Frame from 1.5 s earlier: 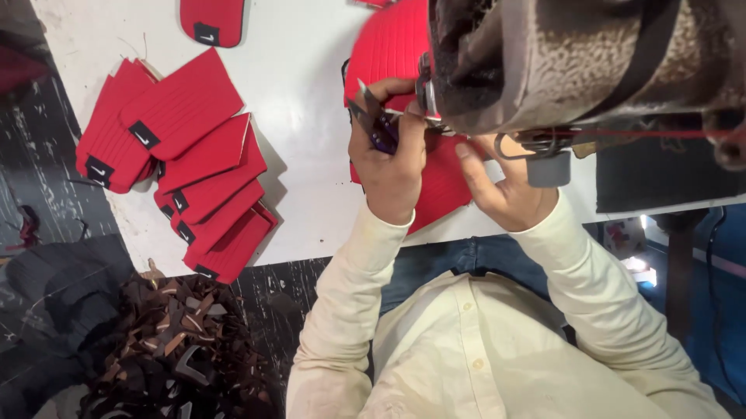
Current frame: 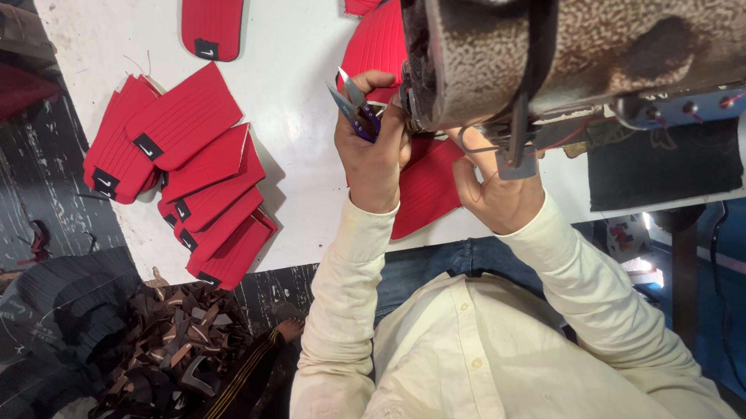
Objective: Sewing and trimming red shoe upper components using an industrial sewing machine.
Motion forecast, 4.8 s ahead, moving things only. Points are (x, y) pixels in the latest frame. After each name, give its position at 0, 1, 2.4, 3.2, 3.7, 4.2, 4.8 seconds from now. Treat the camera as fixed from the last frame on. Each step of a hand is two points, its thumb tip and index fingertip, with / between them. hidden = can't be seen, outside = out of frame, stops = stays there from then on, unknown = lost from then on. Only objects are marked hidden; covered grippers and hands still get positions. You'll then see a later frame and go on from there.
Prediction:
purple-handled thread snips: (359, 111) (386, 221) (371, 165) (377, 145) (375, 133) (356, 109) (390, 198)
red shoe tongue with black label: (377, 56) (376, 166) (356, 113) (356, 105) (358, 88) (388, 82) (495, 150)
left hand: (400, 98)/(390, 77) (420, 196)/(406, 176) (409, 135)/(400, 111) (411, 116)/(401, 94) (409, 112)/(400, 90) (358, 100)/(366, 41) (418, 182)/(410, 149)
right hand: (469, 154)/(445, 122) (478, 151)/(450, 118) (475, 154)/(450, 133) (464, 169)/(463, 126) (468, 169)/(466, 127) (465, 174)/(468, 144) (532, 169)/(554, 135)

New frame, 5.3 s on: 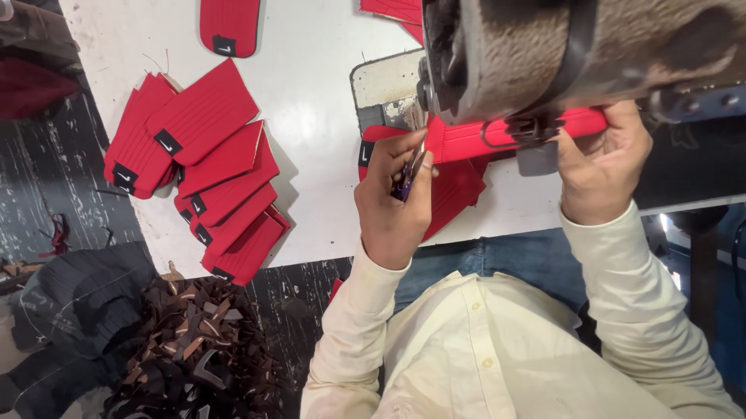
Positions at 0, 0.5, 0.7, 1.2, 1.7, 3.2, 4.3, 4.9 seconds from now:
purple-handled thread snips: (409, 173) (398, 160) (395, 151) (388, 130) (380, 122) (374, 128) (384, 214) (398, 214)
red shoe tongue with black label: (513, 130) (510, 126) (466, 130) (429, 124) (414, 45) (381, 53) (381, 155) (381, 157)
left hand: (427, 161)/(421, 137) (426, 152)/(421, 128) (424, 142)/(417, 115) (418, 126)/(413, 96) (416, 113)/(410, 86) (412, 106)/(403, 96) (420, 189)/(412, 176) (427, 189)/(423, 170)
right hand: (553, 134)/(572, 101) (553, 116)/(568, 93) (551, 109)/(568, 80) (533, 93)/(561, 51) (500, 106)/(513, 75) (478, 151)/(464, 123) (483, 148)/(456, 114) (446, 168)/(442, 159)

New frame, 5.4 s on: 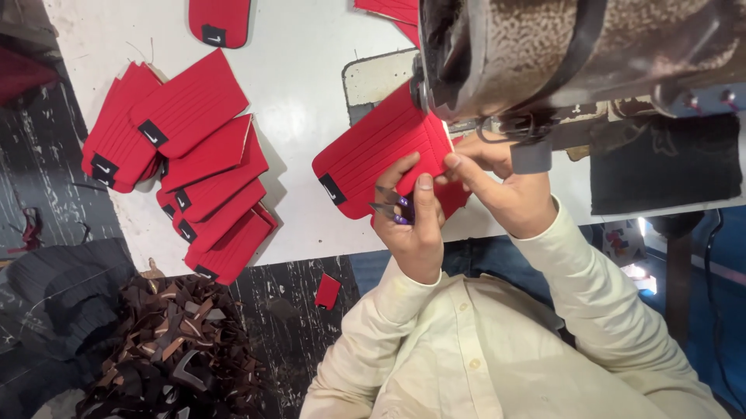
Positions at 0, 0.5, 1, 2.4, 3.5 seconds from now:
purple-handled thread snips: (394, 206) (388, 179) (381, 152) (323, 61) (369, 153)
red shoe tongue with black label: (380, 154) (371, 122) (363, 102) (307, 45) hidden
red shoe tongue with black label: (452, 196) (452, 196) (452, 196) (452, 196) (352, 94)
left hand: (428, 180)/(417, 158) (420, 149)/(412, 126) (418, 126)/(411, 99) (341, 49)/(337, 29) (408, 123)/(389, 98)
right hand: (453, 164)/(446, 164) (458, 105)/(470, 78) (467, 109)/(478, 81) unknown

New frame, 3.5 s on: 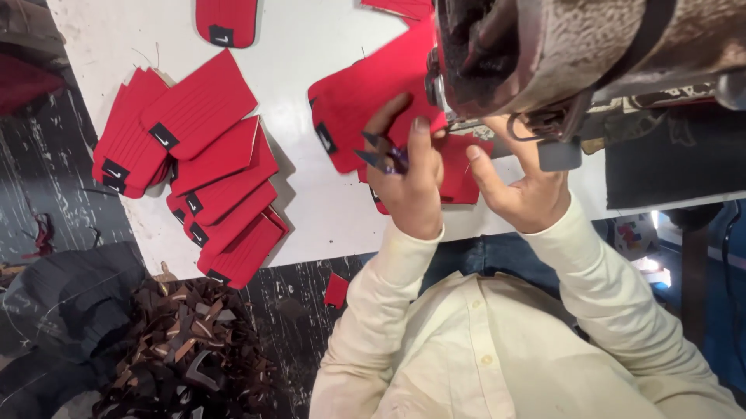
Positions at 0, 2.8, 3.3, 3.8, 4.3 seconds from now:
purple-handled thread snips: (384, 156) (436, 18) (348, 140) (347, 111) (344, 106)
red shoe tongue with black label: (373, 99) (391, 108) (397, 153) (404, 130) (407, 124)
left hand: (424, 126)/(404, 101) (430, 42)/(425, 12) (397, 120)/(391, 102) (391, 98)/(390, 91) (390, 91)/(388, 82)
right hand: (473, 152)/(484, 117) (593, 61)/(574, 68) (442, 197)/(447, 213) (440, 181)/(440, 202) (437, 181)/(436, 194)

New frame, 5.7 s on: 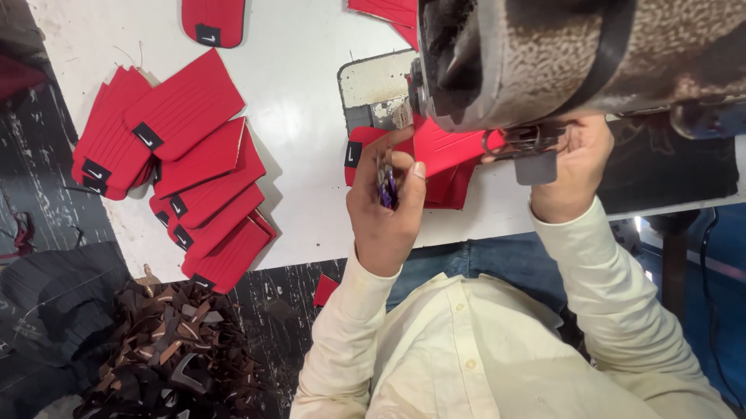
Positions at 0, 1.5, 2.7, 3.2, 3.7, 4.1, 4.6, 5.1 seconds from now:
purple-handled thread snips: (386, 182) (367, 118) (359, 98) (364, 86) (302, 145) (387, 224) (378, 199) (377, 180)
red shoe tongue with black label: (478, 142) (379, 51) (377, 44) (379, 33) (341, 87) (372, 169) (364, 145) (358, 124)
left hand: (421, 169)/(407, 134) (404, 105)/(390, 84) (399, 88)/(391, 66) (402, 77)/(397, 57) (352, 134)/(340, 109) (422, 198)/(406, 173) (414, 174)/(399, 150) (414, 152)/(397, 127)
right hand: (519, 129)/(538, 111) (447, 151)/(453, 119) (461, 163)/(457, 133) (464, 163)/(466, 147) (468, 156)/(459, 127) (473, 155)/(463, 126) (481, 157)/(474, 155) (479, 154)/(472, 145)

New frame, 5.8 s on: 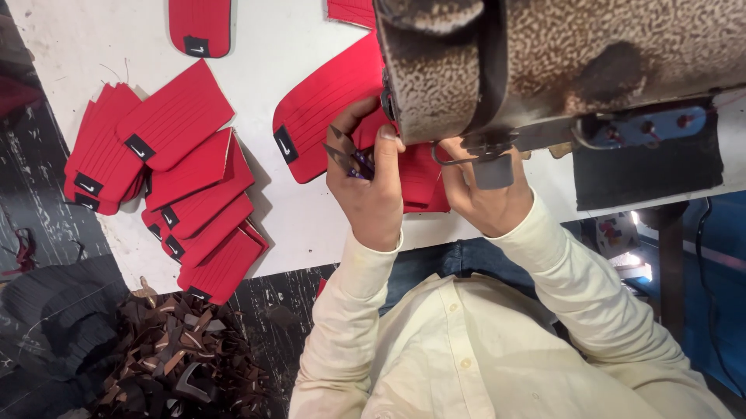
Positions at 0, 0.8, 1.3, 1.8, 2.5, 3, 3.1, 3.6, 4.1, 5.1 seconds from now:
purple-handled thread snips: (352, 157) (354, 149) (333, 140) (371, 217) (362, 199) (356, 173) (354, 169) (342, 146) (353, 139) (336, 126)
red shoe tongue with black label: (335, 108) (333, 102) (405, 188) (465, 159) (471, 150) (420, 143) (404, 141) (380, 65) (377, 51) (347, 64)
left hand: (387, 129)/(370, 104) (386, 126)/(373, 99) (358, 137)/(357, 107) (399, 201)/(392, 176) (398, 182)/(393, 163) (393, 158)/(385, 139) (391, 152)/(384, 130) (380, 139)/(372, 113) (386, 124)/(379, 109) (379, 112)/(373, 92)
right hand: (466, 164)/(457, 155) (452, 174)/(453, 137) (458, 203)/(462, 159) (503, 164)/(530, 140) (503, 147)/(533, 111) (495, 116)/(517, 90) (496, 112)/(516, 76) (482, 116)/(493, 83) (448, 147)/(461, 116) (432, 174)/(430, 137)

